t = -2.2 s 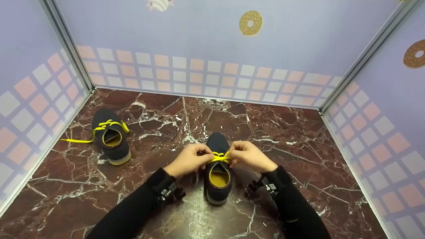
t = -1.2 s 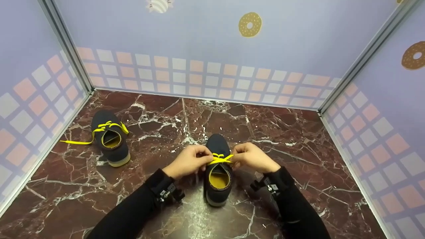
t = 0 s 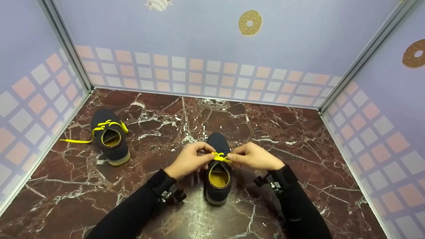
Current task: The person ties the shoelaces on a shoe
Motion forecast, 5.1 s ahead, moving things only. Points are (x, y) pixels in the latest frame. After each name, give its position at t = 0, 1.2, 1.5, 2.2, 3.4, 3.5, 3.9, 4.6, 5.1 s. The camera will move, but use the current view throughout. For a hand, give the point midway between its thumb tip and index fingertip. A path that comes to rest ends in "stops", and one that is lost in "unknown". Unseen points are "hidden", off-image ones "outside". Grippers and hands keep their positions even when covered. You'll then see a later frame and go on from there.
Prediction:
right hand: (227, 158) (226, 159) (229, 159) (233, 160) (230, 163) (230, 162) (231, 161) (235, 162) (228, 162)

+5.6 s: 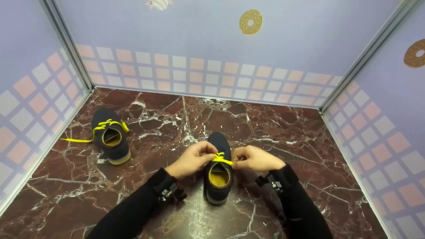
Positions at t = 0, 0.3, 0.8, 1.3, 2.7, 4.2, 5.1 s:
dark sneaker with yellow laces: (218, 168) (218, 168) (218, 168) (218, 168) (219, 168) (223, 150) (235, 123)
yellow shoelace: (220, 159) (221, 159) (221, 159) (221, 160) (221, 158) (225, 140) (239, 113)
left hand: (214, 152) (212, 153) (210, 153) (207, 154) (207, 168) (214, 152) (227, 118)
right hand: (233, 164) (235, 164) (236, 165) (236, 165) (233, 172) (231, 154) (242, 125)

